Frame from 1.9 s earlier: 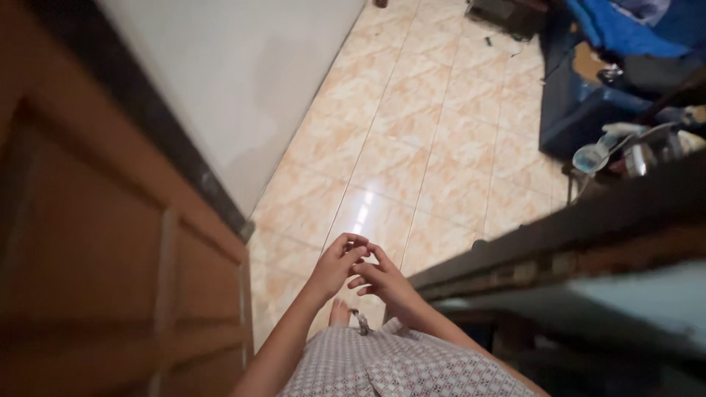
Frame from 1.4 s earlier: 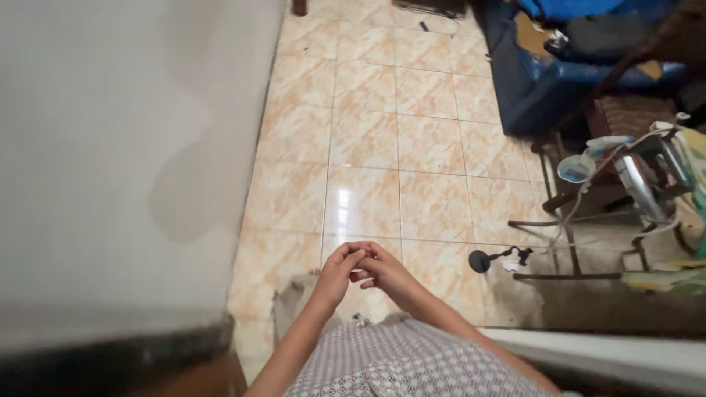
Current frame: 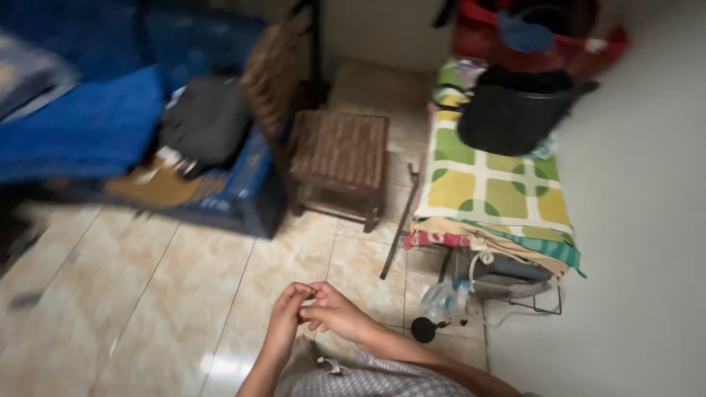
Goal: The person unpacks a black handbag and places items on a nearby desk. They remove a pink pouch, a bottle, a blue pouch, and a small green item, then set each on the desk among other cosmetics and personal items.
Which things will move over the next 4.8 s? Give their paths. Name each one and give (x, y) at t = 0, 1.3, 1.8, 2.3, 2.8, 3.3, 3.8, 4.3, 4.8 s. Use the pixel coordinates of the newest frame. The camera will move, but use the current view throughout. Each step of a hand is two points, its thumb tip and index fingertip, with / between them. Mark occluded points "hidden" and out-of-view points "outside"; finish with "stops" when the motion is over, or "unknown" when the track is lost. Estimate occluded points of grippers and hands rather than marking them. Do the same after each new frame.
black handbag: (516, 110) (517, 102) (513, 116) (511, 133) (507, 146) (504, 160) (505, 164) (500, 159) (500, 159)
green tube with white cap: hidden (513, 78) (513, 78) (513, 78) (508, 81) (497, 106) (525, 55) (559, 17) (541, 229)
orange makeup sponge: hidden hidden hidden hidden hidden hidden (512, 118) (511, 101) (476, 278)
purple keychain with nail clipper: hidden hidden (483, 130) hidden hidden hidden (497, 109) (509, 93) (488, 265)
left hand: (302, 293)/(309, 295) (475, 88)/(484, 75) (469, 83)/(471, 83) (472, 84)/(480, 83) (474, 80)/(482, 81) (475, 83)/(482, 82) (477, 75)/(488, 73) (532, 56)/(563, 37) (482, 276)/(503, 303)
right hand: (304, 310)/(305, 292) (488, 115)/(498, 124) (472, 137)/(490, 130) (478, 139)/(480, 131) (502, 129)/(504, 126) (500, 146)/(501, 142) (513, 103)/(512, 106) (537, 94)/(525, 99) (530, 300)/(505, 291)

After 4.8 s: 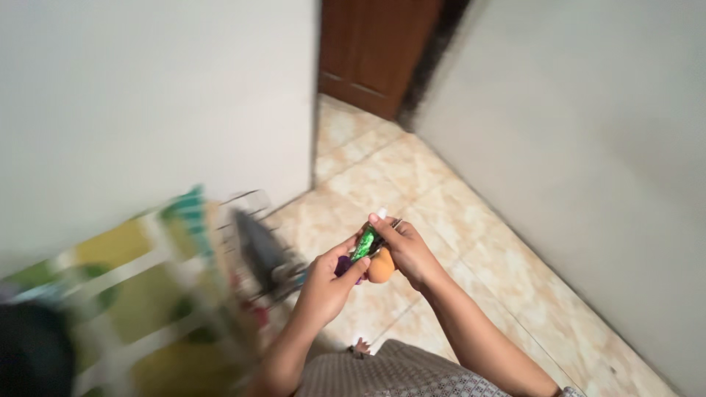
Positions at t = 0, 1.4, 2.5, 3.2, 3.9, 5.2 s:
green tube with white cap: (365, 241) outside outside outside outside outside
orange makeup sponge: (381, 266) (437, 10) outside outside outside outside
purple keychain with nail clipper: (347, 265) (422, 7) outside outside outside outside
left hand: (368, 262)/(366, 234) (398, 19)/(401, 27) outside outside outside outside
right hand: (373, 217)/(363, 238) (427, 2)/(426, 6) outside outside outside outside

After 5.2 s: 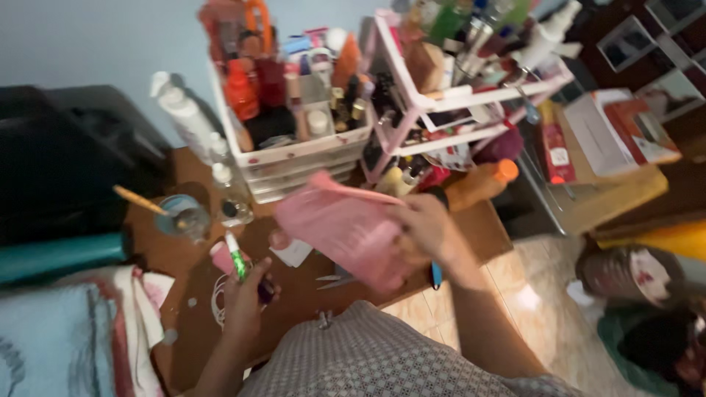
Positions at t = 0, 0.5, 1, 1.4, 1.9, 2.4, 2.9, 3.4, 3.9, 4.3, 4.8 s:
green tube with white cap: (237, 257) (264, 232) (250, 238) (248, 250) (243, 244) (247, 236) (255, 233) (265, 208) (301, 207) (309, 180) (309, 180)
orange makeup sponge: (409, 249) (460, 269) (367, 229) (310, 205) (323, 234) (330, 216) (282, 203) (282, 203) (282, 203) hidden hidden
purple keychain with nail clipper: (265, 290) (284, 268) (279, 272) (280, 284) (279, 278) (279, 269) (287, 265) (319, 199) hidden hidden hidden
pink pouch: (342, 229) (440, 250) (421, 241) (421, 227) stops
left hand: (265, 261)/(260, 270) (288, 240)/(287, 247) (277, 245)/(279, 258) (280, 256)/(277, 268) (274, 252)/(273, 260) (276, 243)/(277, 253) (284, 247)/(283, 244) (278, 228)/(283, 227) (300, 227)/(296, 216) (302, 221)/(285, 191) (296, 223)/(280, 203)
right hand: (390, 206)/(391, 219) (456, 236)/(450, 246) (405, 194)/(403, 199) (306, 186)/(306, 187) (319, 215)/(316, 216) (322, 193)/(318, 199) (300, 202)/(302, 201) (310, 206)/(311, 199) (321, 205)/(310, 190) (340, 193)/(330, 181) (327, 208)/(328, 189)

